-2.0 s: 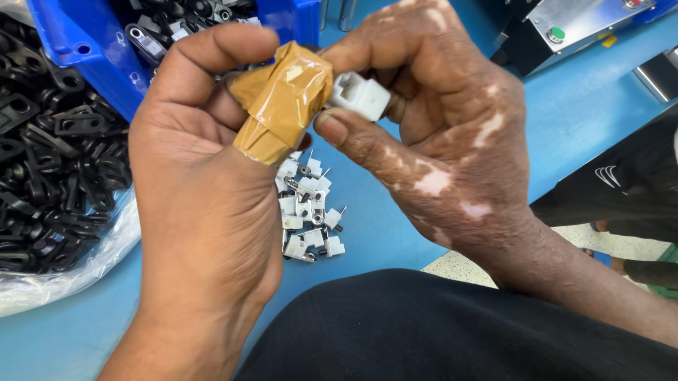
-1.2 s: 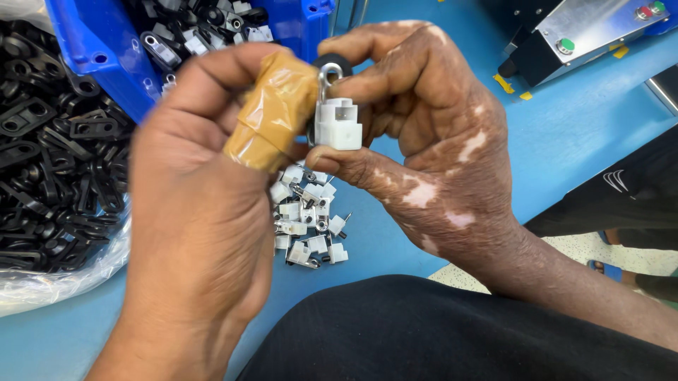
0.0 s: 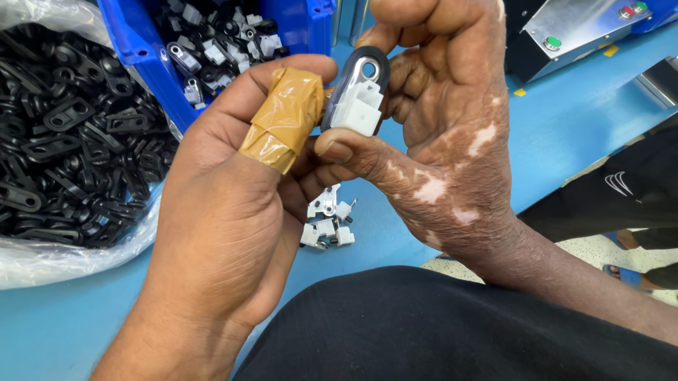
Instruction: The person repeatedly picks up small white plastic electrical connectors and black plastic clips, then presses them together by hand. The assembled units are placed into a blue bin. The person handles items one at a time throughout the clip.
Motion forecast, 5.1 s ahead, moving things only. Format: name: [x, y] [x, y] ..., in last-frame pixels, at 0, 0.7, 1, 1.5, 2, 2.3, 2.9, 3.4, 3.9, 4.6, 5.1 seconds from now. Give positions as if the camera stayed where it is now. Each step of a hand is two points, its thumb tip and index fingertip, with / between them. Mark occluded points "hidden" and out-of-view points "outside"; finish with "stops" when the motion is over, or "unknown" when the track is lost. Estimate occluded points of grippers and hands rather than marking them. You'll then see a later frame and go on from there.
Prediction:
white plastic connector with metal tab: [357, 106] [323, 76] [298, 91] [282, 122] [266, 44] hidden hidden hidden hidden hidden hidden
black oval plastic clip: [353, 88] [330, 80] [313, 99] [292, 128] [274, 50] hidden hidden hidden hidden hidden hidden
black oval plastic clip: hidden hidden hidden hidden hidden hidden [110, 158] [117, 167] [144, 181] [197, 219] [173, 222]
white plastic connector with metal tab: hidden hidden hidden hidden hidden hidden hidden hidden hidden [323, 143] [298, 148]
small bunch of white connectors: hidden hidden hidden hidden hidden [402, 156] [432, 126] [429, 137] [316, 143] hidden hidden
left hand: [299, 101]/[325, 75] [254, 90]/[307, 50] [239, 118]/[274, 79] [283, 176]/[261, 113] [169, 169]/[157, 142] [133, 139]/[108, 99] [127, 161]/[102, 142] [141, 159]/[121, 149] [164, 174]/[142, 172] [210, 229]/[190, 213] [181, 236]/[161, 207]
right hand: [319, 149]/[398, 31] [347, 113]/[341, 22] [324, 126]/[328, 74] [309, 160]/[311, 102] [314, 73]/[328, 46] [343, 38]/outside [406, 132]/[434, 92] [414, 140]/[423, 124] [309, 147]/[312, 122] [320, 149]/[317, 130] [295, 155]/[290, 139]

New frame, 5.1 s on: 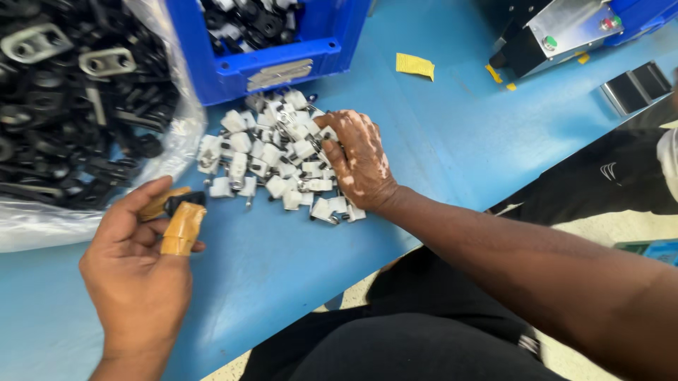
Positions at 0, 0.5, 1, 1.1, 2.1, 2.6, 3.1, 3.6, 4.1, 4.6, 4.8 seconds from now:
black oval plastic clip: [184, 202] [255, 206] [333, 181] [344, 181] [394, 156] [453, 118] [436, 123] [399, 147] [417, 149] [397, 183] [376, 170]
white plastic connector with metal tab: [328, 134] [333, 144] [372, 148] [366, 157] [404, 124] [474, 113] [480, 115] [410, 156] [418, 178] [386, 206] [380, 193]
left hand: [193, 220]/[171, 183] [233, 198]/[231, 181] [303, 155]/[315, 147] [309, 152]/[326, 149] [352, 153]/[344, 112] [405, 153]/[406, 102] [385, 129]/[376, 96] [388, 114]/[360, 62] [372, 132]/[377, 94] [383, 127]/[369, 105] [338, 104]/[339, 90]
right hand: [325, 142]/[321, 123] [322, 163]/[325, 140] [375, 169]/[367, 133] [374, 170]/[364, 136] [416, 157]/[414, 100] [482, 157]/[500, 96] [464, 157]/[454, 113] [394, 180]/[406, 111] [378, 235]/[436, 155] [375, 247]/[447, 123] [379, 238]/[437, 123]

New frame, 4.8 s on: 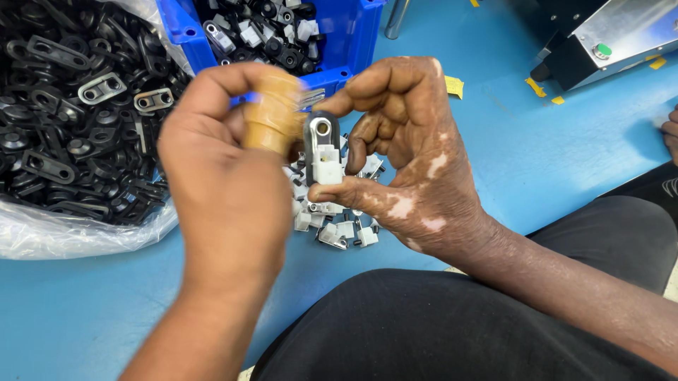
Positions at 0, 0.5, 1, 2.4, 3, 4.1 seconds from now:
black oval plastic clip: [321, 143] [338, 166] hidden hidden hidden hidden
white plastic connector with metal tab: [326, 162] [341, 176] hidden hidden hidden hidden
black oval plastic clip: hidden hidden hidden [315, 183] [307, 200] [322, 164]
white plastic connector with metal tab: hidden hidden hidden [350, 148] [317, 161] [336, 147]
left hand: [284, 92]/[288, 82] [249, 202]/[251, 187] [155, 177]/[158, 159] [287, 182]/[294, 166] [277, 204]/[285, 180] [325, 186]/[313, 149]
right hand: [329, 199]/[369, 101] [338, 195]/[340, 161] [301, 178]/[296, 150] [331, 173]/[321, 155] [325, 173]/[301, 151] [342, 167]/[328, 131]

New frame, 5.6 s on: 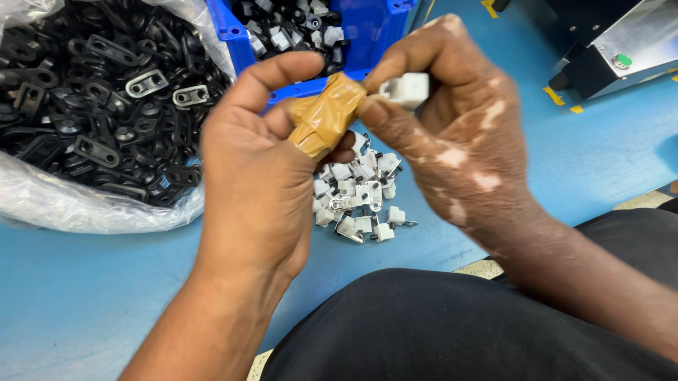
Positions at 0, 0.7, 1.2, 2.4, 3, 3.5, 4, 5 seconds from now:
black oval plastic clip: hidden [359, 80] [386, 74] hidden hidden hidden hidden hidden
white plastic connector with metal tab: [404, 90] [368, 112] [392, 100] hidden hidden hidden hidden hidden
left hand: [342, 92]/[322, 56] [338, 96]/[326, 56] [336, 132]/[342, 38] [225, 153]/[202, 123] [153, 143]/[131, 128] [172, 142]/[157, 123] [173, 175]/[163, 147] [128, 92]/[115, 78]
right hand: [362, 111]/[381, 94] [351, 129]/[373, 82] [378, 145]/[419, 83] [370, 165]/[363, 131] [370, 177]/[366, 153] [259, 201]/[258, 153] [267, 231]/[263, 190] [284, 219]/[280, 190]

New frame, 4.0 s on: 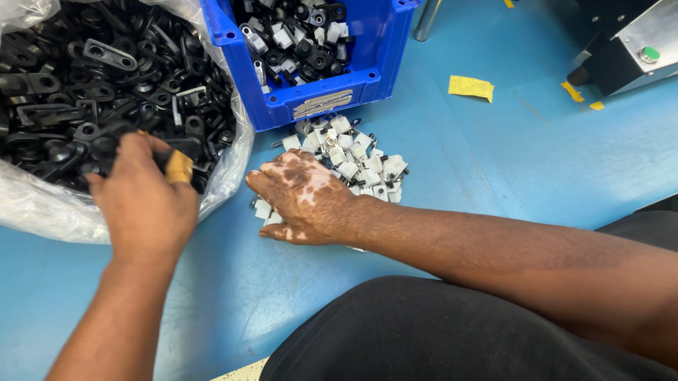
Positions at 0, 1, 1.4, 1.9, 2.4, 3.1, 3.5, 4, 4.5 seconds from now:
yellow paper slip: hidden [47, 28] [76, 17] [103, 31] stops
black oval plastic clip: hidden hidden hidden hidden hidden hidden [133, 100] [89, 94] [95, 116]
left hand: [171, 178]/[161, 150] [126, 92]/[112, 76] [84, 62]/[45, 21] [144, 137]/[136, 110] [139, 119]/[118, 77] [131, 141]/[116, 114] [123, 127]/[111, 109] [88, 123]/[71, 94] [81, 137]/[96, 119]
right hand: [265, 237]/[263, 195] [283, 227]/[280, 196] [282, 226]/[279, 196] [282, 228]/[277, 196] [282, 225]/[274, 195] [279, 224]/[274, 193] [280, 223]/[273, 194] [277, 196]/[276, 180] [360, 144]/[350, 133]

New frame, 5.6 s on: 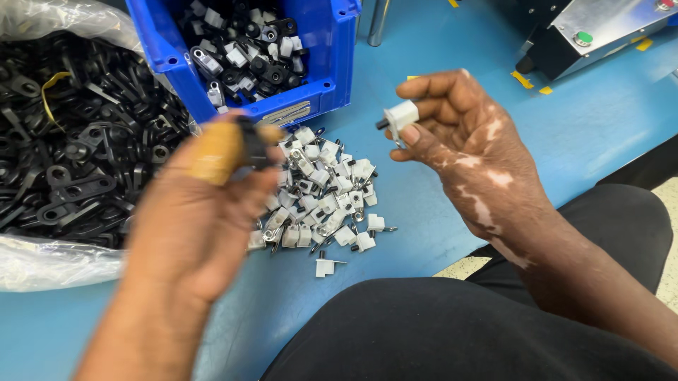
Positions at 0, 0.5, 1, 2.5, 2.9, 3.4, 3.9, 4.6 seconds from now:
black oval plastic clip: [252, 143] [338, 132] [368, 124] [403, 103] [382, 97] [356, 90] [380, 109] [370, 220]
white plastic connector with metal tab: [400, 116] [371, 128] [385, 102] [420, 98] [433, 96] [398, 108] [374, 143] [372, 231]
left hand: [220, 128]/[239, 122] [309, 128]/[344, 127] [374, 148]/[364, 92] [353, 113]/[337, 82] [348, 115]/[340, 89] [348, 67]/[336, 15] [350, 129]/[334, 75] [287, 192]/[283, 173]
right hand: [404, 136]/[405, 105] [384, 145]/[377, 113] [386, 117]/[391, 84] [382, 132]/[414, 64] [381, 121]/[400, 90] [369, 122]/[386, 83] [353, 174]/[395, 111] [388, 251]/[378, 223]

